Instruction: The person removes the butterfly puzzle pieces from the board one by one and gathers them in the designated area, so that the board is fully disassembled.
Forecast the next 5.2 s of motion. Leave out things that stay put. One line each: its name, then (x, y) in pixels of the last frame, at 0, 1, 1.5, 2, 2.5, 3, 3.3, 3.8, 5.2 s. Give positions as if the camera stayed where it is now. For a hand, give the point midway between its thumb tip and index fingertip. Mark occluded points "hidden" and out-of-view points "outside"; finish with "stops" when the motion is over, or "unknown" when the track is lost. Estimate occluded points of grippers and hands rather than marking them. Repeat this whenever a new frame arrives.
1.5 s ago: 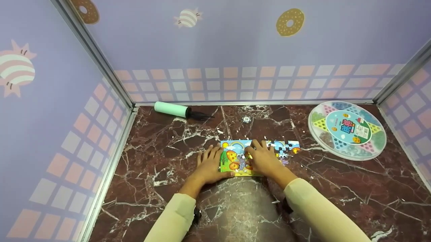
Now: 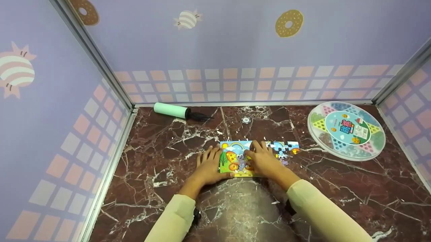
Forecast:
yellow wing puzzle piece: (249, 157) (248, 157) (250, 157) (254, 158) (266, 156) (276, 157) (281, 157) (288, 157) (295, 160)
right hand: (243, 157) (243, 157) (244, 154) (250, 154) (260, 154) (270, 154) (275, 154) (281, 155) (291, 157)

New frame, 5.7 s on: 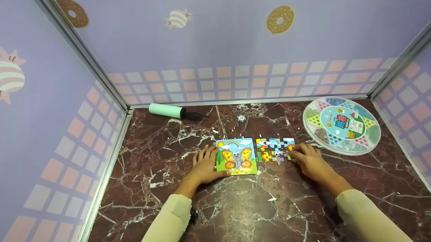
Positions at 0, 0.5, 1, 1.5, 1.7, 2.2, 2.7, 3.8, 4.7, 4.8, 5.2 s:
right hand: (286, 154) (287, 154) (287, 154) (286, 154) (286, 154) (284, 153) (275, 152) (247, 158) (234, 163) (233, 163) (229, 163)

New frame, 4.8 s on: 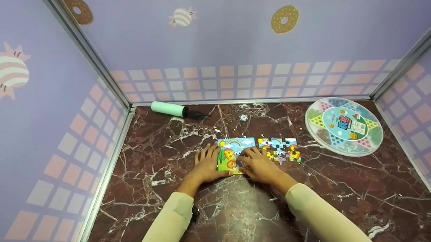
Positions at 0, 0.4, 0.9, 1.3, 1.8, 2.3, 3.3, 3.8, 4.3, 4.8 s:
green corner puzzle piece: (223, 165) (223, 165) (223, 165) (223, 165) (223, 165) (223, 166) (223, 165) (225, 165) (227, 164) (232, 163)
right hand: (235, 162) (231, 162) (228, 164) (227, 165) (225, 164) (221, 160) (222, 161) (223, 163) (223, 162) (230, 160)

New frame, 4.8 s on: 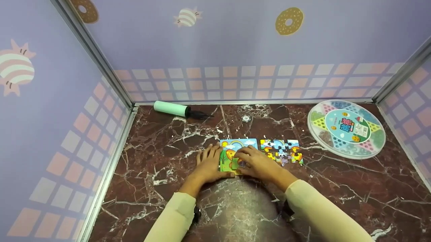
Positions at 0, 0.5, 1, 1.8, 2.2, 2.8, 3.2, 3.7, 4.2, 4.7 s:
green corner puzzle piece: (234, 164) (254, 164) (261, 167) (266, 172) (267, 172) (266, 172) (267, 172) (267, 173) (267, 172) hidden
right hand: (233, 161) (245, 160) (259, 163) (266, 172) (266, 173) (267, 173) (267, 174) (267, 173) (260, 167) (246, 162)

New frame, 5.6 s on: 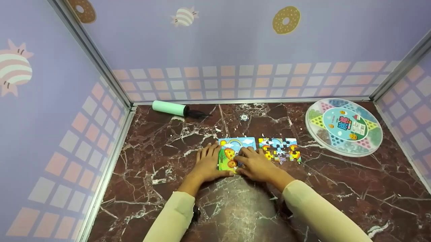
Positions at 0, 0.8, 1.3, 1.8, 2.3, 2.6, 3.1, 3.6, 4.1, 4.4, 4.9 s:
orange wing puzzle piece: (233, 165) (233, 165) (233, 165) (233, 165) (233, 165) (233, 165) (233, 165) (234, 165) (240, 164) (246, 164) (259, 164)
right hand: (232, 162) (231, 163) (232, 162) (232, 163) (231, 162) (232, 162) (231, 163) (233, 162) (238, 159) (243, 160) (254, 160)

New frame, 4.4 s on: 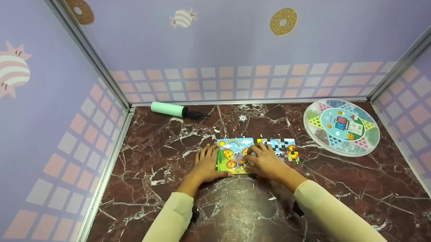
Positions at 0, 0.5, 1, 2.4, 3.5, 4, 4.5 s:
orange wing puzzle piece: (244, 165) (258, 164) (272, 166) (272, 170) hidden hidden hidden
right hand: (242, 161) (253, 161) (266, 164) (273, 170) (247, 161) (242, 160) (241, 161)

